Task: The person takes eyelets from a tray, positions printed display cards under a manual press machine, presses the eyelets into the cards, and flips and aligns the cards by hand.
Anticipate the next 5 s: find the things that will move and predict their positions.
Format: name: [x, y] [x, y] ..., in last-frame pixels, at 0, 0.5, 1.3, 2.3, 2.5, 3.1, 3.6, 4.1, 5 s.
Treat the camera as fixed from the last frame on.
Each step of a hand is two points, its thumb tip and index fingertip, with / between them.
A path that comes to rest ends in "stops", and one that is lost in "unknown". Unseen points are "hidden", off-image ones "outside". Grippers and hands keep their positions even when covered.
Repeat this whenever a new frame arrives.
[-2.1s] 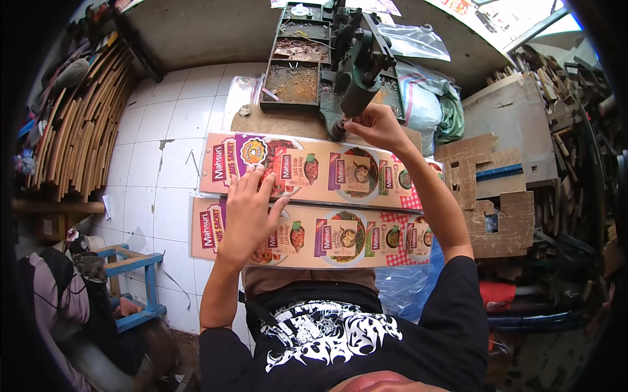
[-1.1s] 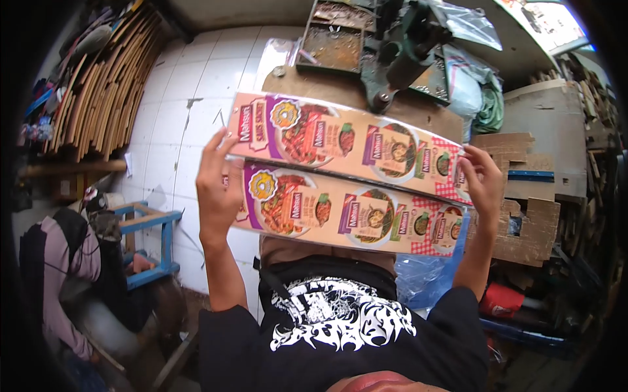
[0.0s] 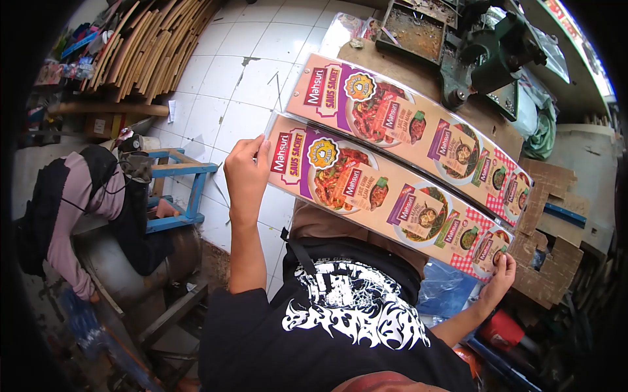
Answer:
printed Mahsuri display card: [391, 196] [389, 196] [392, 212] [378, 229] [399, 231] [447, 246] [469, 189] [474, 158] [467, 147]
left hand: [266, 143]/[262, 135] [267, 145]/[265, 137] [250, 158]/[246, 143] [253, 179]/[228, 148] [303, 180]/[277, 140] [418, 159]/[415, 122] [432, 107]/[430, 105] stops
right hand: [504, 256]/[504, 253] [504, 256]/[504, 251] [525, 272]/[518, 264] [520, 317]/[511, 296] [477, 289]/[489, 262] [463, 270]/[477, 245] [480, 226]/[489, 205] [485, 214]/[493, 195] [485, 212]/[494, 193]

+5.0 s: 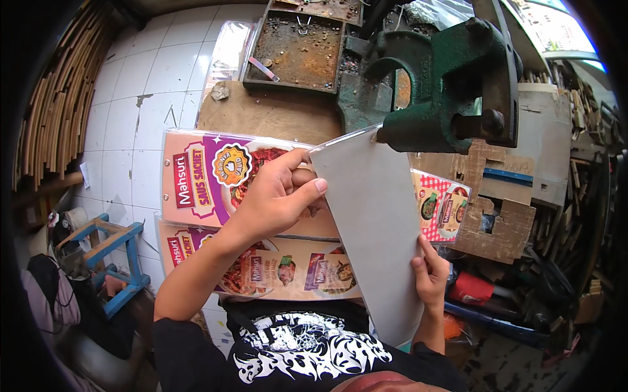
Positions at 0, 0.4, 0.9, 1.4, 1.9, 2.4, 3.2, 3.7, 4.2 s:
printed Mahsuri display card: [381, 230] [380, 231] [380, 238] [384, 252] [384, 257] [384, 256] [384, 258] [386, 256] [384, 251]

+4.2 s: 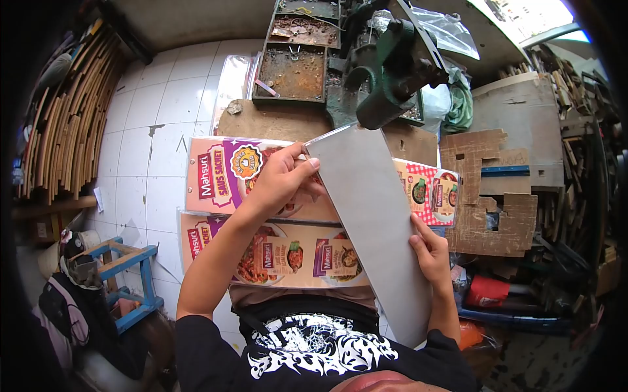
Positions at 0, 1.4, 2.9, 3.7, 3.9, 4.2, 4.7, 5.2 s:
printed Mahsuri display card: [379, 225] [376, 232] [373, 233] [392, 213] [392, 209] [389, 206] stops
left hand: [316, 160]/[322, 156] [314, 184]/[322, 167] [318, 187]/[324, 171] [344, 152]/[344, 149] stops
right hand: [412, 237]/[414, 215] [411, 111]/[411, 108] [399, 207]/[399, 176] [406, 187]/[414, 155] stops

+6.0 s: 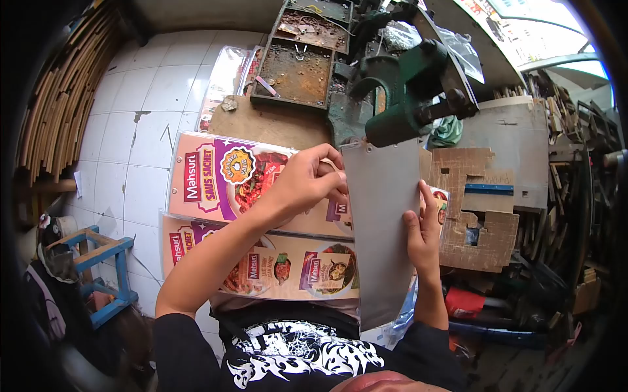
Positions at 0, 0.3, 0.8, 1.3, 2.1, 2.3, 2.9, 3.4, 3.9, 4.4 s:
printed Mahsuri display card: [385, 233] [436, 260] [417, 285] [329, 291] [320, 191] [315, 195] [317, 190] [318, 190] [318, 184] [318, 179]
left hand: [340, 175]/[341, 169] [340, 172]/[346, 169] [370, 216]/[372, 197] [284, 333]/[286, 319] [165, 227]/[176, 223] [169, 227]/[164, 230] [309, 237]/[315, 198] [306, 239]/[313, 197] [307, 236]/[311, 193] [299, 245]/[305, 201]
right hand: [408, 212]/[420, 185] [450, 237]/[429, 225] [439, 279]/[389, 300] [374, 309]/[335, 303] [451, 240]/[459, 222] [437, 235]/[452, 218] [408, 199]/[408, 186] [426, 241]/[441, 225] [421, 244]/[443, 220] [425, 245]/[453, 229]

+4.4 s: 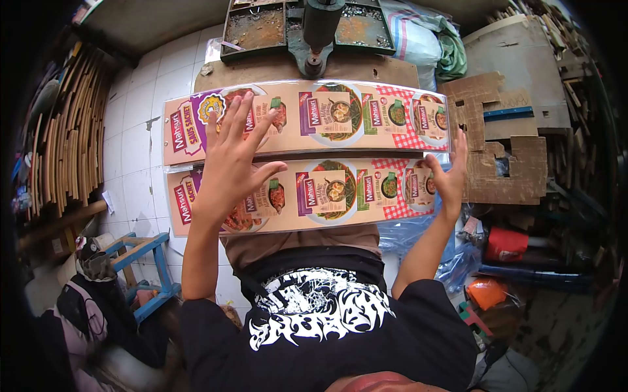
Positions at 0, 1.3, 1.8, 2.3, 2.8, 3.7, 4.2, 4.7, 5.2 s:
printed Mahsuri display card: [297, 195] [293, 194] [289, 202] [301, 170] [305, 161] stops
small metal eyelet: hidden hidden hidden hidden hidden hidden [343, 49] [318, 59] [314, 60]
left hand: [276, 159]/[267, 112] [168, 190]/[160, 185] [154, 205]/[155, 196] [167, 148]/[154, 141] [175, 135]/[165, 130] stops
right hand: [431, 155]/[457, 131] [443, 176]/[446, 170] [445, 177]/[442, 166] [452, 176]/[451, 168] [447, 102]/[451, 94] [364, 40]/[361, 39] [346, 46]/[344, 48] [327, 57]/[325, 50] [321, 58]/[322, 50]

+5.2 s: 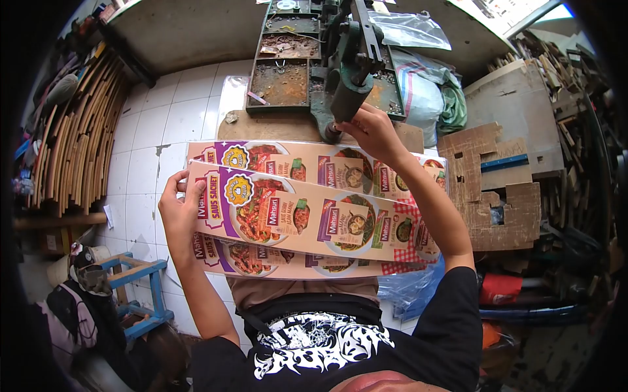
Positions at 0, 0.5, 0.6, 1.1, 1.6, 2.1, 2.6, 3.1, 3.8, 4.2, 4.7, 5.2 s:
printed Mahsuri display card: [319, 217] [319, 219] [321, 224] [302, 281] [314, 300] [371, 221] [365, 183] [362, 176] [360, 175] [361, 175] [370, 187] [371, 191]
left hand: [199, 181]/[189, 172] [197, 182]/[186, 172] [197, 183]/[186, 173] [160, 260]/[160, 234] [207, 266]/[208, 241] [302, 182]/[304, 162] [304, 164]/[306, 143] stops
right hand: [341, 127]/[343, 118] [365, 195]/[360, 182] [365, 202]/[362, 189] [383, 251]/[367, 257] [377, 304]/[349, 277] [412, 244]/[417, 215] [413, 210]/[416, 183] stops

